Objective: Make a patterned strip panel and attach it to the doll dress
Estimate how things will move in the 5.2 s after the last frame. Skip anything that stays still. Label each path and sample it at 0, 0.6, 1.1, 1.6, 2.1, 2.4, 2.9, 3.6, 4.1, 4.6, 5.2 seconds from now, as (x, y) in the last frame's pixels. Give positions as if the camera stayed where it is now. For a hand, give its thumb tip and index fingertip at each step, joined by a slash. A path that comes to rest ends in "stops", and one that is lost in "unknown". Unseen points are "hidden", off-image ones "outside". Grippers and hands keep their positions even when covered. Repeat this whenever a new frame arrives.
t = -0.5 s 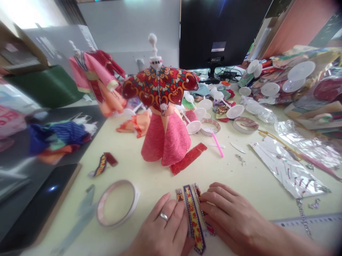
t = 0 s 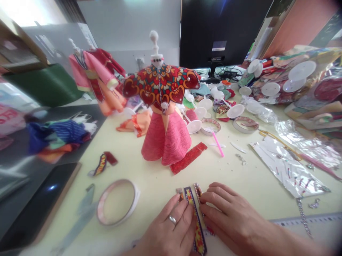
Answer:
left hand: (203, 245)/(198, 217) (200, 245)/(197, 222) (192, 236)/(198, 223) (195, 243)/(189, 220) (194, 240)/(190, 220) (192, 239)/(189, 220) (181, 223)/(186, 211) (181, 224)/(187, 211) stops
right hand: (207, 213)/(204, 221) (208, 216)/(205, 226) (209, 217)/(206, 228) (211, 231)/(199, 233) (209, 241)/(198, 239) (209, 236)/(197, 235) (216, 215)/(207, 222) (214, 216)/(206, 224) stops

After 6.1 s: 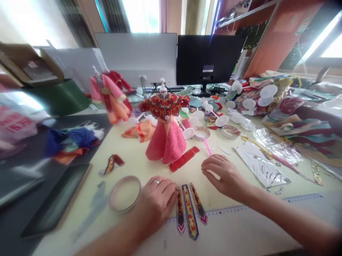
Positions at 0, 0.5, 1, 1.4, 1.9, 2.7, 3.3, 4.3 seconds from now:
red fabric band: (184, 159) (181, 161) (192, 168) (186, 203) (185, 197) (186, 182) stops
left hand: (174, 191)/(178, 188) (171, 186)/(175, 184) (169, 180)/(172, 167) (196, 215)/(197, 192) (187, 207)/(181, 204) (175, 182)/(172, 187) (175, 186)/(170, 191) (171, 187)/(166, 194)
right hand: (205, 169)/(201, 171) (191, 154)/(189, 156) (193, 169)/(195, 170) (197, 198)/(192, 201) (191, 198)/(195, 199) (199, 180)/(200, 181) (199, 178)/(199, 179) (201, 180)/(202, 183)

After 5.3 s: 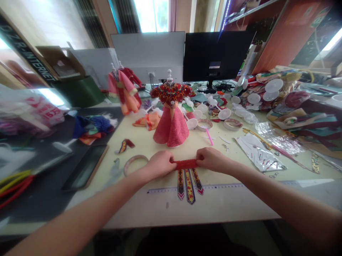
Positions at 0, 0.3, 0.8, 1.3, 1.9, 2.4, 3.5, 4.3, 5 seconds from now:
left hand: (177, 164)/(172, 167) (177, 164)/(173, 161) (172, 160)/(172, 155) (188, 195)/(189, 173) (190, 196)/(188, 173) (188, 185)/(188, 170) (184, 183)/(185, 165) (187, 187)/(189, 168) (188, 187)/(187, 167)
right hand: (200, 162)/(200, 164) (200, 162)/(200, 162) (204, 158)/(201, 158) (195, 182)/(186, 173) (193, 186)/(186, 177) (193, 182)/(187, 175) (202, 172)/(194, 165) (198, 174)/(191, 169) (199, 174)/(190, 164)

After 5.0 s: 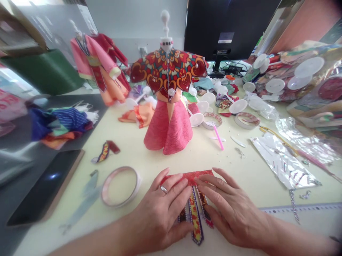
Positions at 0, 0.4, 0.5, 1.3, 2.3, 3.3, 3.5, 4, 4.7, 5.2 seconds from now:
left hand: (194, 224)/(192, 190) (189, 216)/(187, 187) (188, 214)/(187, 187) (187, 216)/(191, 188) (191, 221)/(193, 189) (187, 210)/(188, 188) (187, 212)/(189, 188) (188, 215)/(189, 189) stops
right hand: (210, 202)/(197, 188) (208, 201)/(196, 185) (209, 201)/(196, 186) (203, 209)/(191, 190) (210, 199)/(196, 187) (208, 200)/(196, 186) (209, 197)/(198, 182) (208, 198)/(196, 184) (202, 207)/(190, 191) (200, 212)/(189, 192)

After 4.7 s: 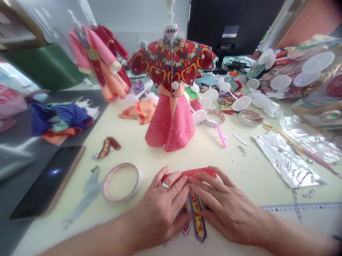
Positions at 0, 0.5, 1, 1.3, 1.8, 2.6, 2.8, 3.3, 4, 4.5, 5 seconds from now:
red fabric band: (190, 174) (190, 174) (190, 174) (190, 174) (190, 174) (190, 174) (190, 174) (190, 174) (191, 178) (190, 178) (197, 208)
wide yellow patterned strip with blue border: (197, 210) (197, 210) (197, 210) (197, 210) (197, 210) (197, 210) (197, 210) (197, 210) (197, 210) (197, 211) (203, 230)
narrow dark red patterned strip: (184, 209) (184, 209) (184, 209) (184, 209) (184, 209) (184, 209) (184, 209) (184, 209) (184, 209) (183, 208) (186, 227)
narrow dark red patterned strip: (207, 206) (207, 206) (207, 206) (207, 206) (207, 206) (207, 206) (207, 206) (207, 206) (207, 206) (208, 202) (213, 220)
left hand: (190, 213)/(192, 186) (188, 213)/(193, 187) (189, 212)/(190, 188) (188, 207)/(190, 186) (190, 216)/(191, 188) (198, 228)/(194, 186) (196, 221)/(196, 186) (192, 210)/(194, 189) (172, 175)/(178, 167) (173, 175)/(176, 179) (174, 221)/(187, 210)
right hand: (203, 204)/(192, 188) (202, 208)/(191, 189) (212, 197)/(201, 185) (209, 196)/(197, 183) (205, 202)/(193, 188) (199, 209)/(190, 186) (199, 206)/(189, 185) (209, 199)/(198, 195) (214, 179)/(205, 170) (210, 173)/(207, 178) (224, 215)/(211, 219)

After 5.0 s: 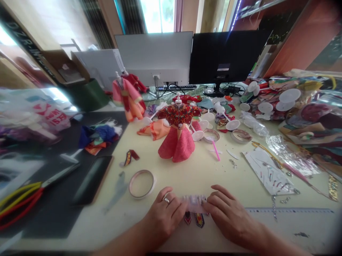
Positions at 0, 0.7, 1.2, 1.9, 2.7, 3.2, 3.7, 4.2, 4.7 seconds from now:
red fabric band: (195, 203) (193, 201) (182, 152) (180, 134) (180, 132) stops
wide yellow patterned strip with blue border: (199, 218) (196, 215) (183, 166) (178, 147) (178, 146) stops
narrow dark red patterned strip: (188, 218) (184, 213) (173, 165) (169, 146) (170, 144) (170, 144) (169, 142) stops
narrow dark red patterned strip: (206, 213) (204, 210) (192, 160) (187, 144) (187, 143) stops
left hand: (179, 209)/(188, 203) (174, 197)/(179, 202) (166, 153)/(167, 153) (166, 133)/(167, 134) (167, 130)/(167, 132) (167, 130)/(167, 132) (165, 128)/(166, 130) (167, 129)/(168, 129) (166, 127)/(167, 127)
right hand: (213, 207)/(204, 210) (212, 200)/(210, 206) (198, 149)/(199, 152) (190, 130)/(192, 134) (191, 128)/(194, 132) (190, 128)/(192, 132) stops

